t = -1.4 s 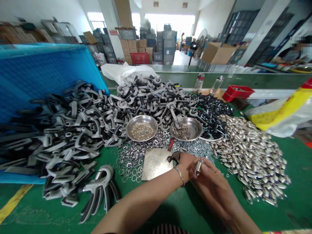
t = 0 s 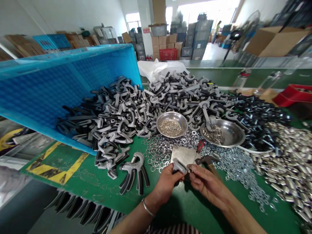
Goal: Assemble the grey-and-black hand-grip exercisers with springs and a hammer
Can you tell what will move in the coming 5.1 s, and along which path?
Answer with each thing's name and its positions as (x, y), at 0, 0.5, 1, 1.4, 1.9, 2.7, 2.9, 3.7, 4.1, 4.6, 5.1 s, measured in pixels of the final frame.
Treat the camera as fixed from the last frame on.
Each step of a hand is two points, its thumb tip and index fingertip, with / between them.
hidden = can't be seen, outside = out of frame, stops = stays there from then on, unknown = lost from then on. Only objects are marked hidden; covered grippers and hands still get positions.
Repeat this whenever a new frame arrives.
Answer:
short grey-and-black grip handle: (179, 167) (180, 166) (186, 196) (144, 185) (169, 173) (176, 170) (178, 170) (188, 172) (185, 176) (179, 175) (175, 173)
silver coil spring: (189, 170) (192, 171) (187, 181) (144, 164) (163, 162) (169, 156) (169, 152) (180, 155) (179, 160) (173, 159) (175, 166)
adjusting screw with black knob: hidden hidden hidden hidden hidden hidden (252, 152) (204, 166) (196, 172) (186, 178) (185, 177)
left hand: (186, 171)/(183, 171) (180, 172)/(179, 161) (193, 208)/(194, 188) (148, 168)/(150, 171) (169, 162)/(170, 163) (177, 157)/(177, 162) (177, 153)/(180, 159) (186, 155)/(189, 161) (188, 162)/(188, 166) (181, 160)/(181, 167) (182, 166)/(181, 170)
right hand: (193, 168)/(190, 170) (195, 168)/(196, 166) (185, 174)/(184, 176) (166, 175)/(164, 179) (177, 167)/(173, 170) (187, 177)/(182, 162) (249, 157)/(244, 155) (210, 171)/(209, 165) (198, 178)/(196, 173) (185, 183)/(186, 181) (186, 172)/(185, 193)

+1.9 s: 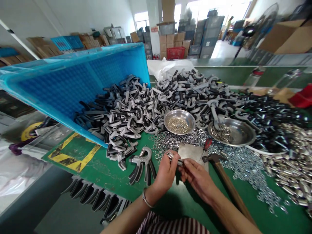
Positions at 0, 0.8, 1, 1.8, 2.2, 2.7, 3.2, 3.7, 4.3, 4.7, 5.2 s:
short grey-and-black grip handle: (177, 166) (183, 164) (186, 164) (196, 167) (193, 170) (187, 169) (183, 167) (182, 170) (185, 170) (186, 169) (195, 160)
silver coil spring: (171, 156) (177, 151) (177, 147) (188, 150) (187, 155) (182, 153) (184, 160) (185, 166) (186, 167) (186, 165) (197, 154)
adjusting screw with black knob: hidden hidden (263, 152) (213, 162) (204, 167) (194, 171) (193, 171) (191, 174) (193, 174) (192, 172) hidden
left hand: (177, 155)/(179, 157) (185, 152)/(184, 157) (185, 148)/(188, 154) (194, 150)/(197, 156) (197, 157)/(196, 161) (190, 155)/(190, 161) (190, 160)/(190, 164) (189, 165)/(188, 169) (190, 164)/(190, 165) (191, 163)/(191, 165) (198, 158)/(195, 156)
right hand: (186, 161)/(181, 164) (195, 171)/(189, 158) (260, 157)/(254, 155) (218, 166)/(218, 161) (206, 173)/(204, 168) (193, 175)/(194, 175) (194, 166)/(193, 186) (192, 170)/(188, 191) (194, 170)/(189, 188) (193, 169)/(191, 183) (202, 175)/(201, 177)

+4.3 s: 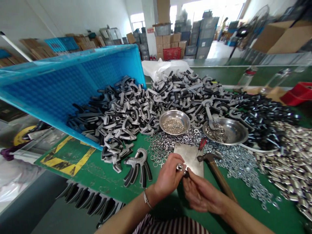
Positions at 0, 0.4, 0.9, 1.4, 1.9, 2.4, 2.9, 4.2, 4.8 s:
wooden-handled claw hammer: (217, 173) (217, 173) (217, 173) (222, 175) (218, 172) (217, 171) (222, 171) (210, 162) (209, 158)
short grey-and-black grip handle: (179, 170) (180, 170) (190, 160) (188, 163) (188, 163) (181, 160) (184, 159) (184, 161) (192, 170)
silver coil spring: (179, 167) (179, 165) (191, 154) (190, 153) (190, 153) (190, 153) (187, 152) hidden (203, 166)
left hand: (183, 164)/(184, 165) (184, 163)/(185, 165) (193, 158)/(190, 156) (218, 134)/(218, 136) (223, 134)/(223, 135) (197, 143)/(197, 143) (185, 150)/(182, 153) (192, 167)/(178, 144) (181, 137)/(178, 123)
right hand: (187, 170)/(183, 188) (187, 169)/(185, 183) (197, 174)/(195, 176) (228, 191)/(226, 181) (221, 182)/(220, 174) (218, 181)/(218, 174) (219, 177)/(218, 184) (215, 166)/(212, 176) (205, 169)/(202, 163)

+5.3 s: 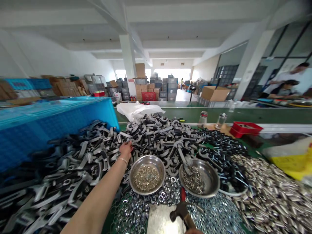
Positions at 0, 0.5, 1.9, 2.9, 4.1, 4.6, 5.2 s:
hooked grey-and-black grip handle: hidden (130, 191) outside (166, 228) (166, 228) (161, 227) (167, 220)
silver coil spring: outside outside outside (170, 228) (170, 228) (169, 230) hidden
left hand: (130, 137)/(129, 138) (135, 194)/(134, 191) outside (190, 177)/(191, 179) outside outside outside

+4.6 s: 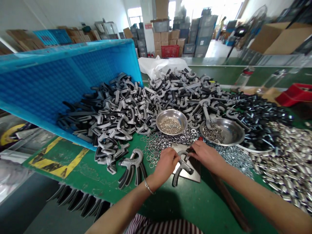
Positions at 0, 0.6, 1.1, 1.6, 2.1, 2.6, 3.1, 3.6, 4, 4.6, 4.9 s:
wooden-handled claw hammer: (218, 183) (208, 161) (210, 164) (218, 171) (225, 178) stops
short grey-and-black grip handle: (180, 170) (181, 170) (183, 168) (173, 158) (178, 163) (178, 163) (178, 163) (178, 164) (176, 169) stops
hooked grey-and-black grip handle: (180, 155) (185, 153) (180, 157) (183, 166) (189, 171) (189, 173) (189, 174) (189, 175) (189, 171) stops
silver coil spring: (186, 158) hidden hidden (178, 152) (181, 155) stops
red-handled screwdriver: (200, 139) (200, 139) (200, 139) (202, 143) (199, 147) (193, 150) (194, 149) (187, 143) (197, 145) (191, 150) (191, 150)
left hand: (180, 156)/(179, 160) (185, 161)/(183, 161) (184, 168)/(176, 146) (176, 161)/(177, 154) (182, 168)/(179, 159) (183, 169)/(179, 159) (183, 169)/(179, 159) (182, 166)/(179, 159) (175, 142)/(175, 140) (169, 124)/(169, 125) (168, 123)/(169, 123)
right hand: (192, 152)/(193, 153) (207, 164)/(206, 164) (206, 166)/(207, 173) (200, 145)/(205, 150) (194, 148)/(194, 149) (188, 151)/(190, 153) (189, 151)/(190, 152) (185, 145)/(183, 150) (197, 143)/(200, 145) (173, 127)/(175, 124) (171, 125)/(172, 122)

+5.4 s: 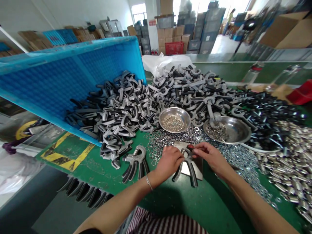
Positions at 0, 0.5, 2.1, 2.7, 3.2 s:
wooden-handled claw hammer: (228, 176) (228, 176) (238, 181) (214, 169) (222, 170)
left hand: (185, 160)/(183, 160) (179, 167)/(186, 160) (173, 121)/(174, 122) (179, 150)/(180, 152) (190, 149)/(189, 153)
right hand: (195, 149)/(195, 149) (189, 162)/(188, 163) (234, 191)/(234, 188) (211, 179)/(212, 184) (222, 175)/(223, 186)

